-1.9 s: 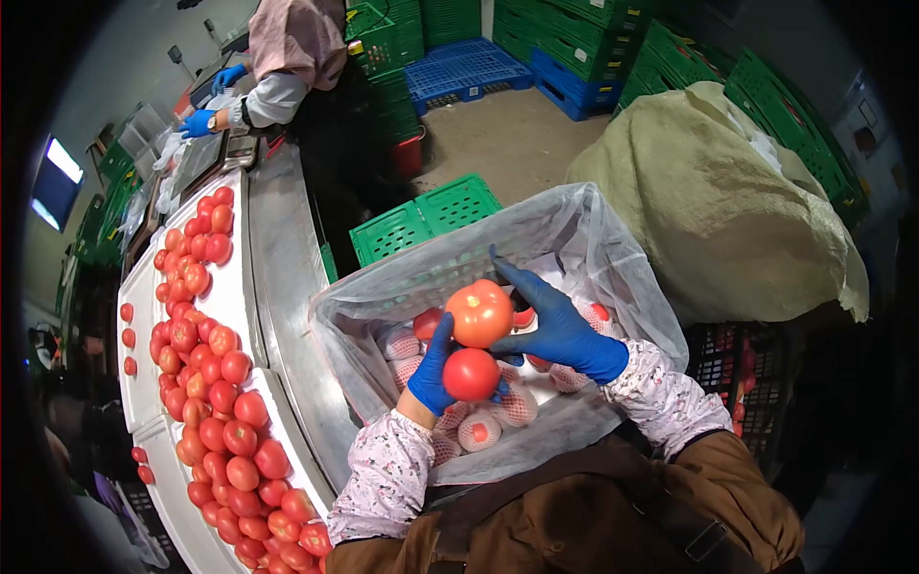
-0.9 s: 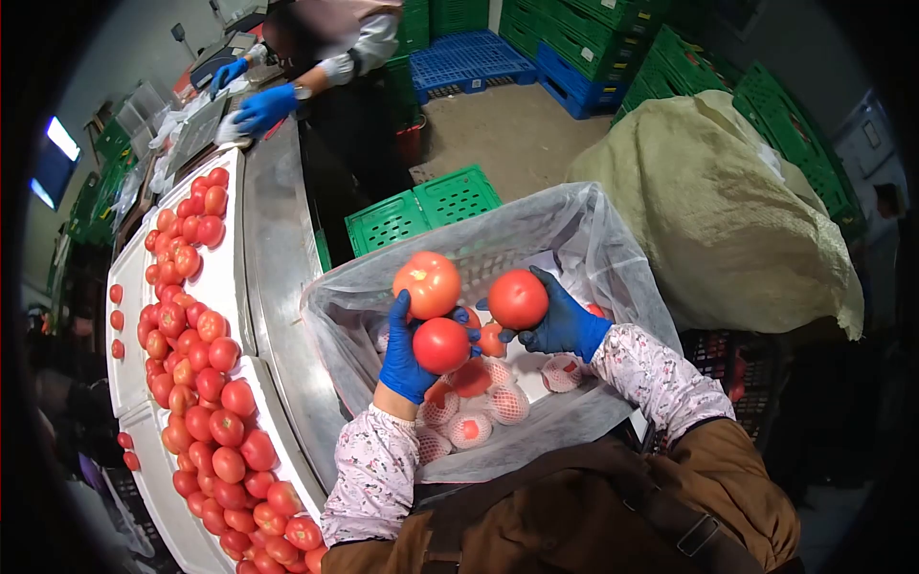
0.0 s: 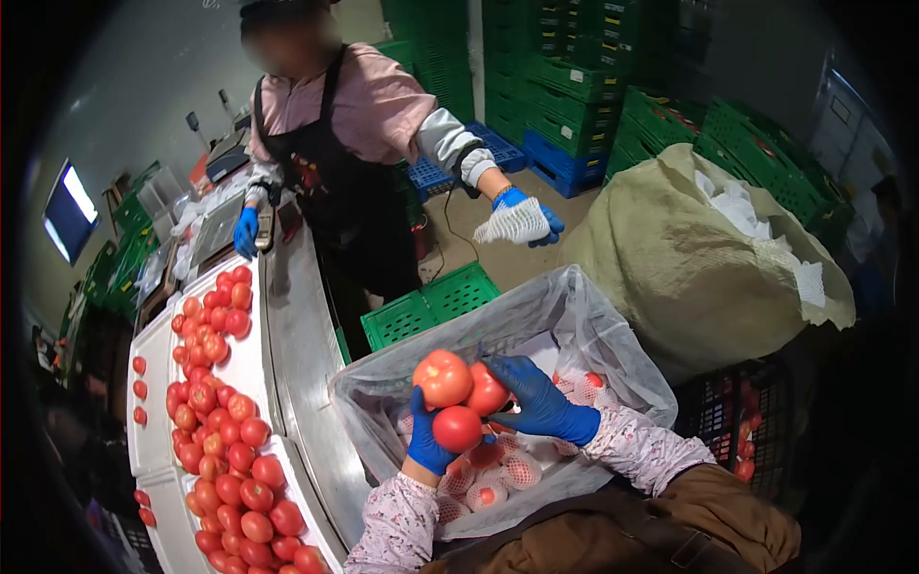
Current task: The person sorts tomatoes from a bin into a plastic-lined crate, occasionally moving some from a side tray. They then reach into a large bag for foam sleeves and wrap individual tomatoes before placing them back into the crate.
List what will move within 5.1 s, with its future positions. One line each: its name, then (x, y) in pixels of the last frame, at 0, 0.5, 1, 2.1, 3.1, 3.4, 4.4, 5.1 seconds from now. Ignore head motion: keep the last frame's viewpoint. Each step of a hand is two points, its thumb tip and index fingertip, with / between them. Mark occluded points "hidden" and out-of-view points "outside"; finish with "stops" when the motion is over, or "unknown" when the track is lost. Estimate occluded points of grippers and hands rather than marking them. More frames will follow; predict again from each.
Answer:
large orange-red tomato: (442, 377) (439, 384) (469, 395) (203, 355) hidden hidden hidden hidden
red tomato: (457, 428) (459, 435) (481, 445) (229, 362) hidden hidden hidden hidden
red tomato: (485, 389) (489, 388) (514, 409) hidden hidden hidden hidden hidden
white foam net sleeve: (514, 222) (568, 295) hidden hidden hidden hidden hidden hidden
red tomato: (518, 384) (518, 384) (518, 384) (518, 384) (500, 382) (450, 393) (445, 422) (189, 420)
red tomato: (501, 416) (501, 416) (501, 416) (501, 416) (501, 416) (501, 416) (470, 370) (174, 410)
left hand: (412, 383)/(469, 372) (442, 385)/(484, 381) (526, 389)/(546, 397) (195, 365)/(205, 356) (463, 400)/(457, 381) (464, 403)/(439, 372) (429, 396)/(463, 393) (162, 414)/(178, 400)
right hand: (490, 420)/(488, 360) (595, 313)/(590, 291) outside (646, 403)/(647, 398) (500, 355)/(480, 374) (475, 368)/(471, 390) (476, 376)/(457, 352) (485, 378)/(472, 364)

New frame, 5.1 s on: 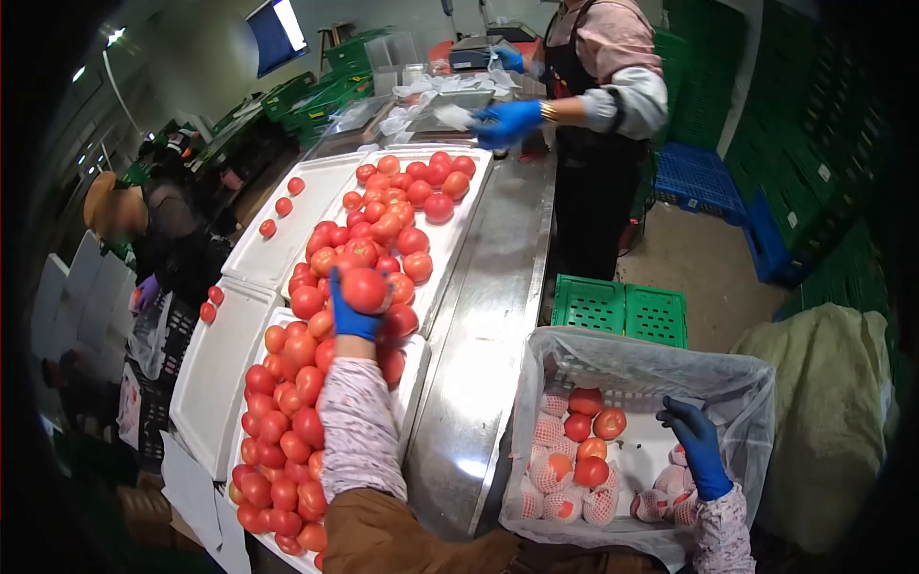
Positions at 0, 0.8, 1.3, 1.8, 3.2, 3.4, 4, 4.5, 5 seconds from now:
white foam net sleeve: (454, 118) (753, 375) hidden outside hidden hidden hidden hidden hidden
red tomato: (590, 472) (590, 472) (590, 472) hidden (622, 417) (592, 397) (586, 389) (594, 414) (602, 466)
orange-red tomato: (609, 423) (609, 423) (609, 423) (609, 423) (609, 423) (609, 423) (616, 417) (698, 447) (699, 475)
left hand: (325, 261)/(362, 261) (575, 330)/(582, 313) (621, 439)/(636, 414) (598, 492)/(615, 473) (659, 438)/(660, 390) (639, 412)/(630, 373) (638, 405)/(615, 351) (640, 407)/(651, 401) (663, 457)/(671, 460)
right hand: (674, 425)/(670, 404) (739, 376)/(735, 370) outside outside (674, 405)/(640, 420) (646, 405)/(640, 406) (608, 426)/(626, 404) (721, 448)/(699, 429) (720, 484)/(714, 454)

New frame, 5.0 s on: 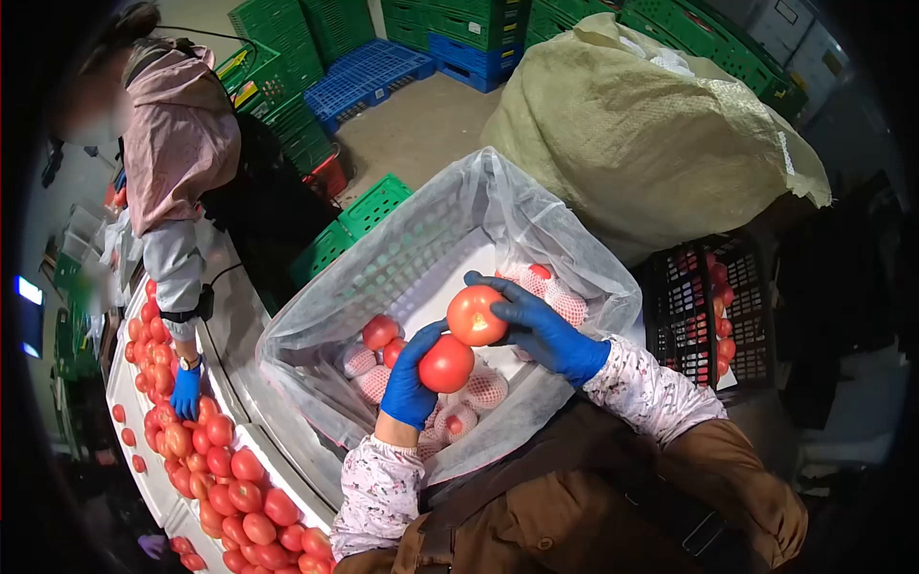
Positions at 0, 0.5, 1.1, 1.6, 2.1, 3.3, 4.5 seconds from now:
red tomato: (445, 364) (469, 388) (255, 352) (189, 366) hidden hidden hidden
orange-red tomato: (477, 316) (449, 344) (178, 363) hidden hidden hidden hidden
left hand: (429, 334)/(450, 324) (448, 351)/(463, 326) (187, 359)/(208, 343) (204, 368)/(181, 363) (258, 346)/(267, 327) (373, 343)/(336, 301) (408, 341)/(411, 326)
right hand: (500, 306)/(477, 281) (491, 351)/(464, 277) (458, 320)/(418, 278) (450, 312)/(421, 287) (384, 329)/(387, 320) (427, 366)/(405, 335) (739, 285)/(739, 271)

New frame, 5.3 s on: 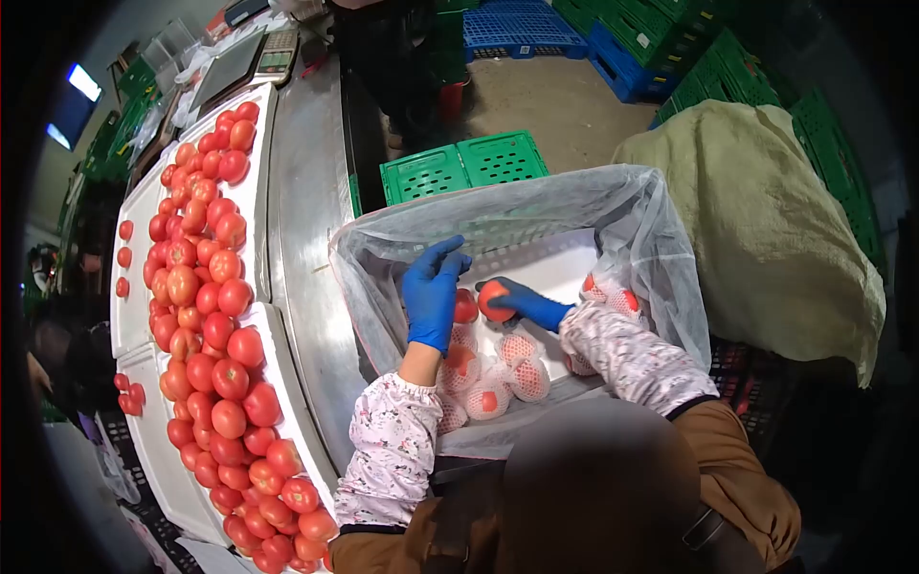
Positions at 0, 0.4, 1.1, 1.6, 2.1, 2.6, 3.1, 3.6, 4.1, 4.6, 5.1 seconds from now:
orange-red tomato: (495, 300) (489, 272) (490, 268) (755, 389) hidden hidden hidden hidden hidden hidden hidden
red tomato: (464, 306) hidden hidden hidden (533, 285) (504, 302) (408, 249) (420, 264) (430, 264) stops
bunch of white foam sleeves: hidden hidden hidden hidden hidden hidden (451, 348) (480, 343) (473, 347) (498, 293) (504, 292)
orange tomato: hidden hidden hidden hidden hidden hidden (452, 362) (491, 352) (483, 363) (488, 319) (467, 338)
left hand: (455, 259)/(455, 240) (517, 294)/(486, 230) (468, 247)/(478, 228) (468, 319)/(469, 301) (530, 256)/(542, 264) (489, 273)/(514, 276) (408, 234)/(425, 221) (396, 241)/(431, 226) (408, 240)/(443, 228) (415, 235)/(439, 226) (412, 239)/(434, 230)
right hand: (492, 299)/(483, 294) (499, 240)/(480, 261) (496, 249)/(481, 246) (782, 375)/(752, 362) (779, 400)/(784, 390) (612, 305)/(596, 281) (474, 309)/(465, 296) (482, 345)/(477, 320) (481, 358)/(470, 336) (522, 288)/(515, 272) (467, 309)/(474, 255)

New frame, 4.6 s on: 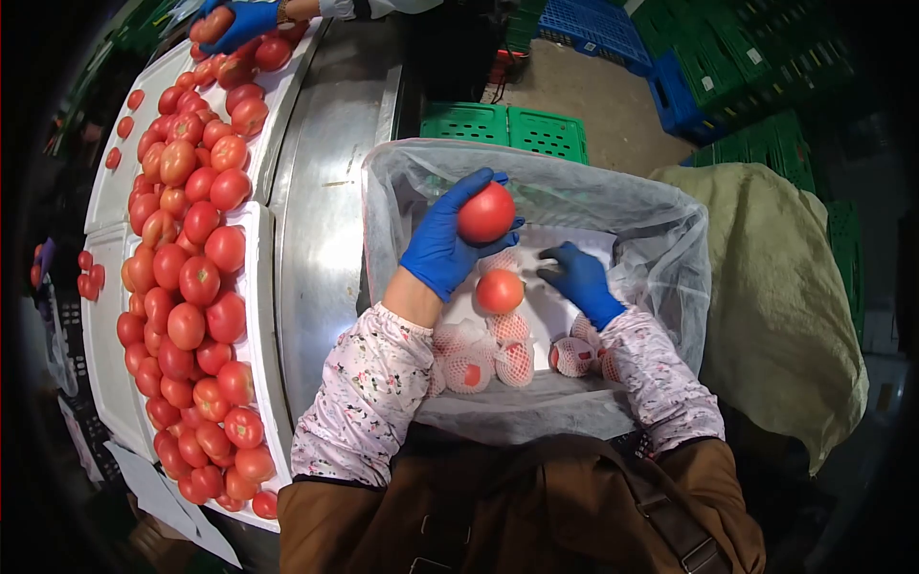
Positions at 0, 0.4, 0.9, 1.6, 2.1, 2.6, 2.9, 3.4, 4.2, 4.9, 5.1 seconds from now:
red tomato: (485, 212) (478, 215) (479, 216) (478, 217) (478, 218) (477, 219) (481, 220) stops
bunch of white foam sleeves: (520, 268) (525, 269) (531, 269) (569, 274) (547, 362) (559, 299) (604, 221) hidden hidden hidden hidden
orange tomato: (498, 291) (465, 303) stops
red tomato: hidden hidden (508, 326) (508, 326) (508, 326) (540, 265) (559, 275) (511, 298) stops
orange-red tomato: hidden hidden (516, 363) (516, 363) (516, 363) (549, 307) (551, 291) (554, 269) stops
tomato with foam sleeve: hidden hidden hidden hidden hidden hidden hidden hidden (724, 336) (598, 298) (583, 294)
left hand: (476, 179)/(498, 178) (467, 182)/(489, 181) (467, 182)/(491, 182) (469, 180)/(493, 184) (468, 180)/(490, 185) (469, 180)/(491, 185) (480, 195)/(492, 191) (494, 229)/(484, 188) (496, 245)/(488, 200) (505, 230)/(489, 190) (479, 194)/(497, 198)
right hand: (543, 271)/(540, 253) (478, 274)/(501, 221) (536, 238)/(536, 236) (557, 284)/(563, 264) (511, 342)/(525, 343) (558, 284)/(558, 279) (622, 233)/(608, 224) unknown

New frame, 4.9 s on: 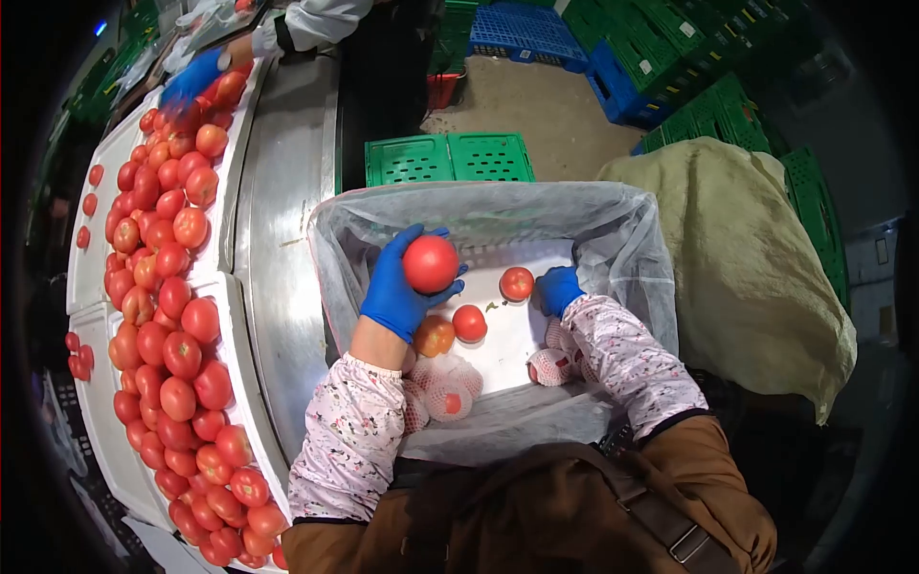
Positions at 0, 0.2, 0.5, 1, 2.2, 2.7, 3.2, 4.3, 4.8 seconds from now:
red tomato: (429, 264) (428, 264) (429, 262) (428, 264) (420, 275) (432, 274) (447, 275) (510, 268) (510, 268)
tomato with foam sleeve: (562, 306) (549, 304) (528, 293) (548, 295) hidden (718, 468) hidden hidden hidden
bunch of white foam sleeves: hidden hidden hidden hidden hidden hidden hidden (459, 242) (476, 257)
red tomato: hidden hidden hidden hidden hidden (556, 369) (556, 369) (546, 330) (496, 348)
left hand: (449, 265)/(429, 228) (419, 235)/(438, 233) (433, 244)/(431, 232) (411, 229)/(435, 229) (446, 273)/(441, 253) (457, 279)/(448, 253) (441, 246)/(461, 255) (469, 256)/(457, 220) (476, 270)/(475, 240)
right hand: (547, 299)/(549, 288) (557, 313)/(551, 295) (532, 301)/(527, 280) (546, 290)/(547, 278) (558, 350)/(554, 329) (724, 458)/(736, 444) (564, 347)/(559, 340) (545, 355)/(543, 348) (524, 280)/(519, 278)

